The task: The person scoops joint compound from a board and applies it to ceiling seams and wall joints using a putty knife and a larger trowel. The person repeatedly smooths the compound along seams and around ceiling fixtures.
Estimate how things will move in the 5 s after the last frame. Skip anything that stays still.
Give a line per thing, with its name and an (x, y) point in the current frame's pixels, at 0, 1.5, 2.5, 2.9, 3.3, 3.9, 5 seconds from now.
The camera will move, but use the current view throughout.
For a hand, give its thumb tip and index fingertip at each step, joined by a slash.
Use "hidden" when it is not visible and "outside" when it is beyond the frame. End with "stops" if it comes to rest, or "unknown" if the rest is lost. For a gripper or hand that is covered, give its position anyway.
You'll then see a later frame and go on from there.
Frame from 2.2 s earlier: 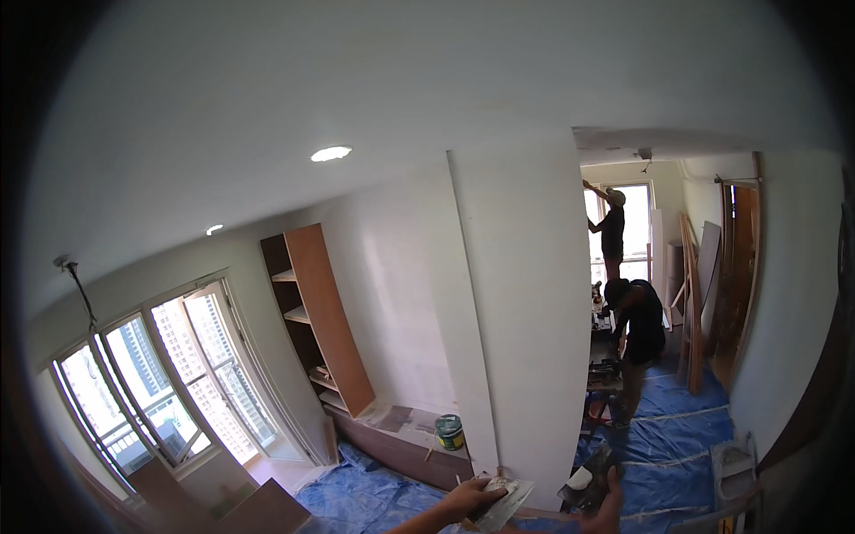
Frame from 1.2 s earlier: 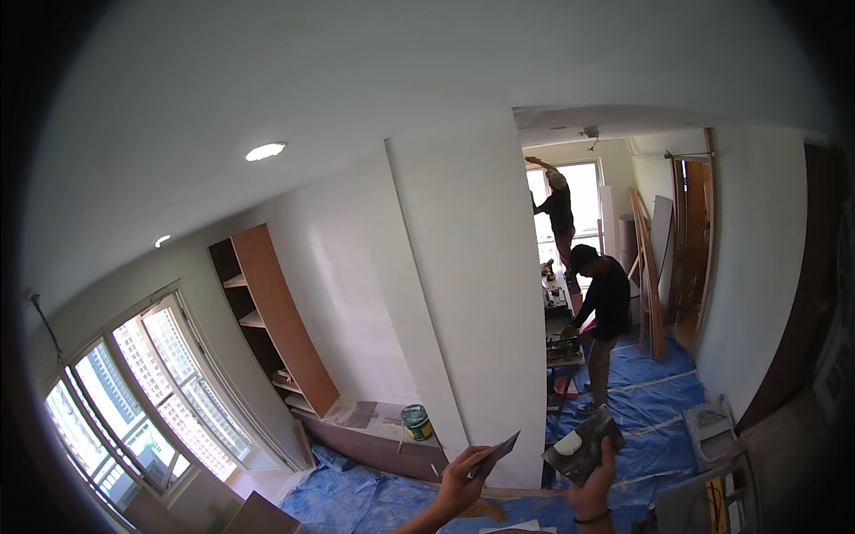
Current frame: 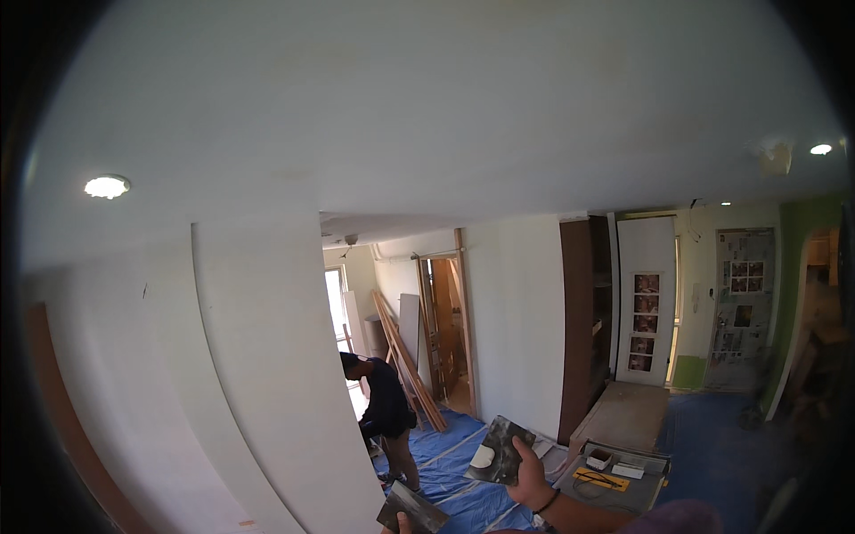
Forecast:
flat metal putty scraper: (412, 513) (426, 458) (309, 184) (316, 151) (287, 122) (271, 146) (306, 101)
dark metal trowel blade with compound: (500, 451) (477, 418) (593, 379) (605, 375) (607, 374) (605, 379) (597, 377)
left hand: (405, 514)/(411, 514) (430, 480)/(438, 456) (313, 185)/(318, 173) (326, 151)/(341, 143) (295, 114)/(316, 113) (289, 139)/(291, 128) (351, 102)/(351, 96)
right hand: (516, 439)/(505, 435) (477, 442)/(484, 421) (624, 365)/(612, 355) (635, 363)/(620, 355) (640, 362)/(623, 352) (639, 364)/(620, 355) (627, 364)/(607, 356)

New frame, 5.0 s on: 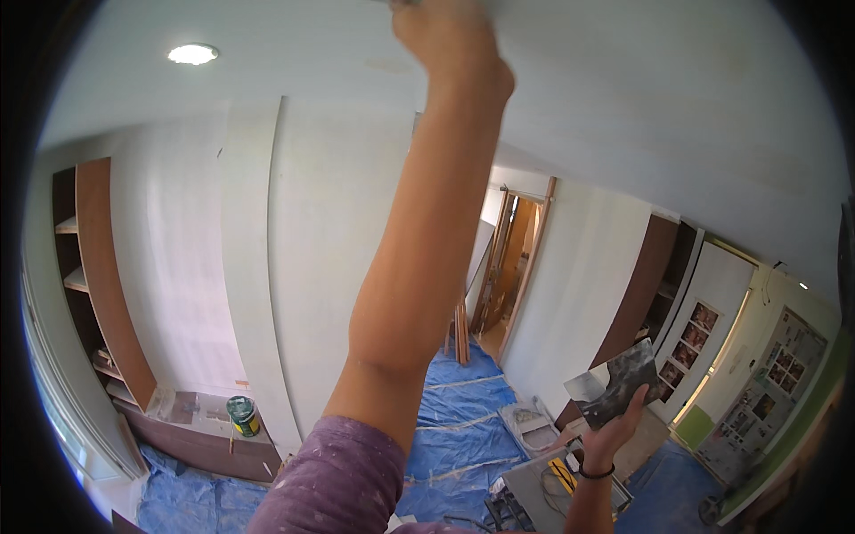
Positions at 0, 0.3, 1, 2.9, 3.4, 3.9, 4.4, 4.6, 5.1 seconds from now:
flat metal putty scraper: (401, 3) (427, 21) outside (327, 459) (320, 496) (353, 474) (353, 457) (360, 460) (306, 462)
dark metal trowel blade with compound: (613, 384) (612, 386) (606, 385) (452, 405) (391, 405) (386, 407) (369, 440) (366, 429) (377, 424)
left hand: (449, 11)/(450, 6) (452, 23)/(449, 6) outside (339, 467)/(334, 446) (311, 505)/(308, 496) (344, 477)/(341, 469) (353, 476)/(354, 449) (351, 479)/(362, 453) (303, 467)/(305, 463)
right hand: (646, 388)/(634, 369) (645, 387)/(632, 370) (636, 383)/(619, 373) (475, 391)/(454, 387) (425, 388)/(400, 385) (409, 392)/(383, 387) (375, 424)/(351, 434) (378, 422)/(355, 427) (392, 408)/(372, 409)

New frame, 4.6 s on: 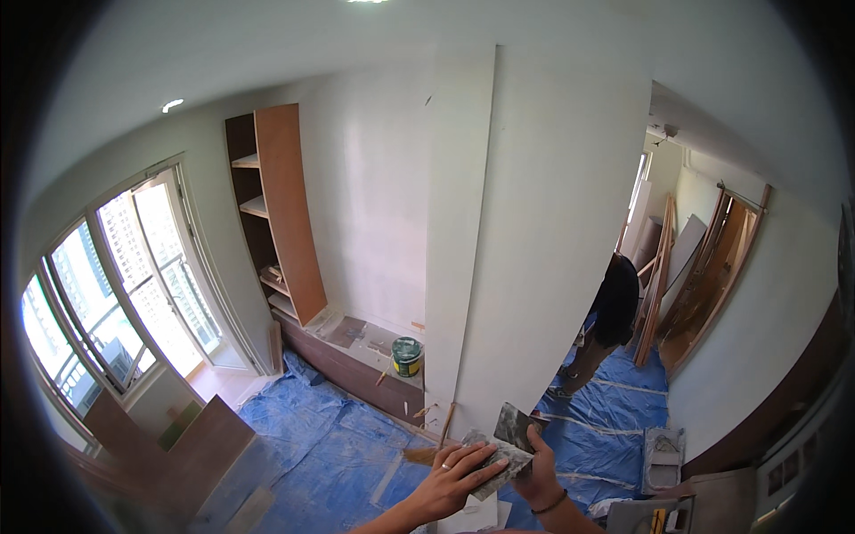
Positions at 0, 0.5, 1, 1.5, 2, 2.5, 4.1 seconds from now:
flat metal putty scraper: (494, 463) (441, 432) (436, 434) (425, 438) (424, 438) (421, 442) hidden
dark metal trowel blade with compound: (518, 429) (532, 424) (531, 417) (518, 416) (516, 421) (516, 424) outside
left hand: (474, 477)/(501, 459) (435, 437)/(439, 433) (425, 429)/(433, 431) (415, 430)/(425, 441) (414, 430)/(424, 439) (405, 431)/(416, 436) (470, 366)/(474, 353)
right hand: (534, 426)/(508, 423) (554, 414)/(534, 407) (549, 401)/(534, 398) (537, 402)/(523, 399) (535, 407)/(521, 404) (533, 415)/(523, 409) outside

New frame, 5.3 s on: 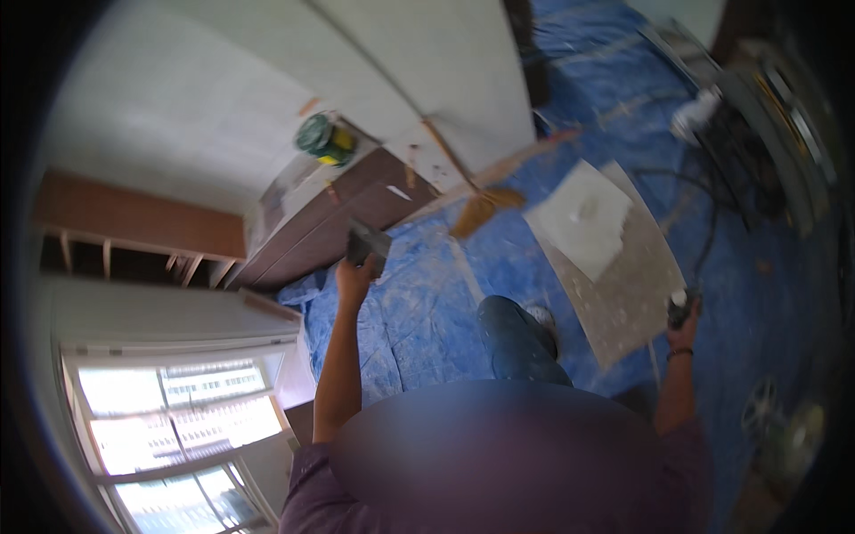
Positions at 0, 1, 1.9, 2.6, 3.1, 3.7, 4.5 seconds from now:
flat metal putty scraper: (367, 250) (539, 192) (333, 338) (293, 354) (290, 347) (300, 337) (270, 337)
dark metal trowel blade with compound: (680, 307) (664, 326) (476, 253) (367, 274) (381, 270) (380, 267) (293, 306)
white board with a broken edge: (584, 220) (583, 220) (349, 307) (295, 328) (287, 324) stops
paint-spattered wooden work stool: (615, 274) (611, 270) (400, 286) (326, 310) (311, 301) stops
left hand: (374, 259)/(372, 267) (538, 197)/(530, 210) (336, 342)/(348, 344) (294, 356)/(303, 359) (295, 356)/(287, 345) (302, 347)/(302, 335) (272, 343)/(269, 342)
right hand: (697, 300)/(685, 293) (680, 318)/(670, 317) (476, 235)/(475, 239) (362, 262)/(365, 269) (375, 256)/(380, 263) (373, 252)/(379, 260) (288, 294)/(292, 301)

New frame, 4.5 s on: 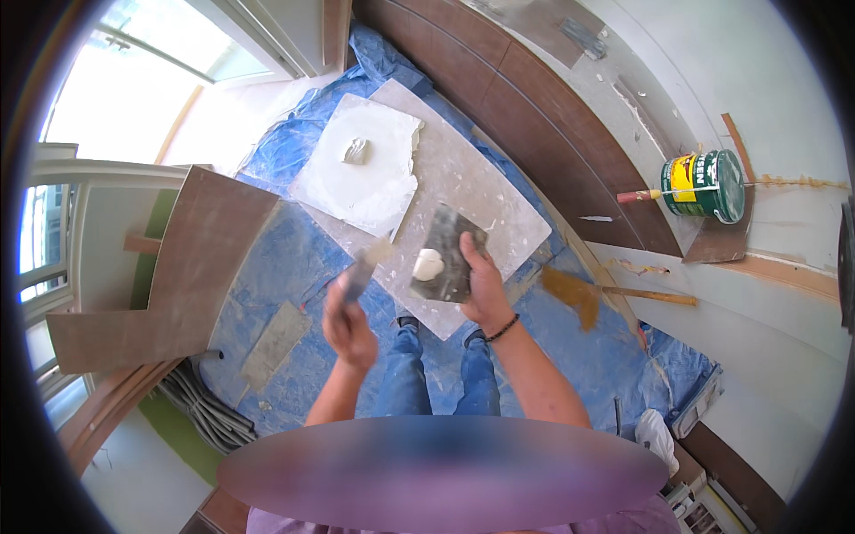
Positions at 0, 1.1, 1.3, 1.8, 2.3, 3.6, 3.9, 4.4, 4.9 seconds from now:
flat metal putty scraper: (363, 271) (653, 348) (698, 358) (702, 344) (680, 318) (691, 358) (694, 347) (696, 342) (661, 334)
dark metal trowel blade with compound: (448, 255) (622, 377) (656, 402) (670, 382) (644, 364) (664, 396) (667, 387) (671, 382) (645, 367)
left hand: (360, 296)/(353, 278) (605, 330)/(603, 296) (638, 331)/(634, 297) (620, 336)/(613, 300) (606, 340)/(597, 306) (429, 509)/(425, 494) (431, 521)/(430, 507) (437, 520)/(439, 506) (408, 488)/(407, 478)
right hand: (468, 234)/(450, 231) (657, 363)/(625, 345) (701, 380)/(676, 364) (696, 368)/(681, 357) (675, 351)/(659, 333) (691, 387)/(682, 369) (692, 381)/(682, 363) (694, 378)/(682, 359) (673, 357)/(658, 341)

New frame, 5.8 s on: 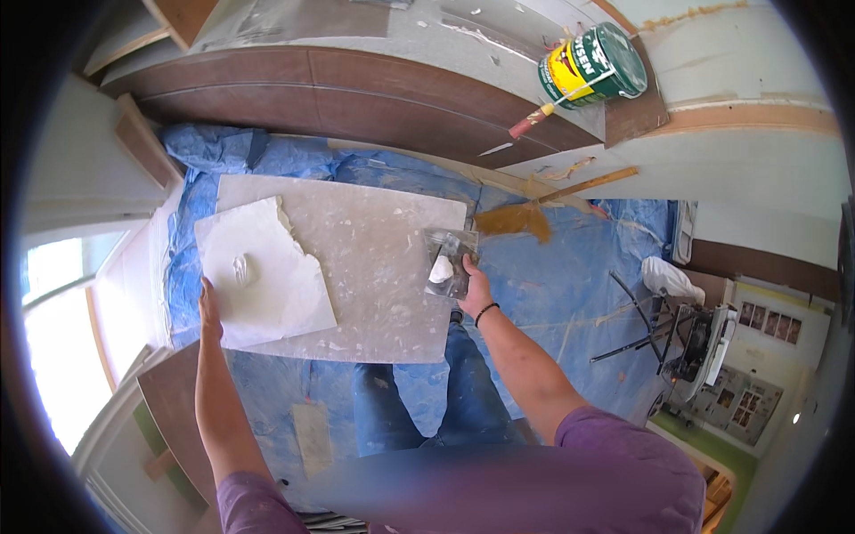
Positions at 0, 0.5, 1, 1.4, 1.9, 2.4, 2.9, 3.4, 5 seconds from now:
flat metal putty scraper: (450, 246) (519, 214) (529, 197) (537, 207) (574, 307) (646, 265) (721, 169) hidden hidden
dark metal trowel blade with compound: (449, 271) (509, 235) (522, 216) (527, 225) (567, 331) (638, 294) (706, 210) hidden hidden
white board with a broken edge: (262, 274) (325, 250) (362, 226) (363, 200) (370, 202) stops
paint-spattered wooden work stool: (342, 271) (406, 242) (442, 222) (456, 206) stops
left hand: (205, 277)/(217, 282) (251, 263)/(259, 267) (284, 243)/(278, 239) (276, 201)/(266, 191) (367, 406)/(354, 400) (493, 457)/(482, 456) (630, 239)/(616, 221) unknown
right hand: (466, 254)/(454, 254) (530, 224)/(513, 220) (542, 207)/(530, 202) (547, 220)/(534, 213) (586, 320)/(572, 313) (657, 282)/(640, 275) (729, 187)/(714, 174) unknown

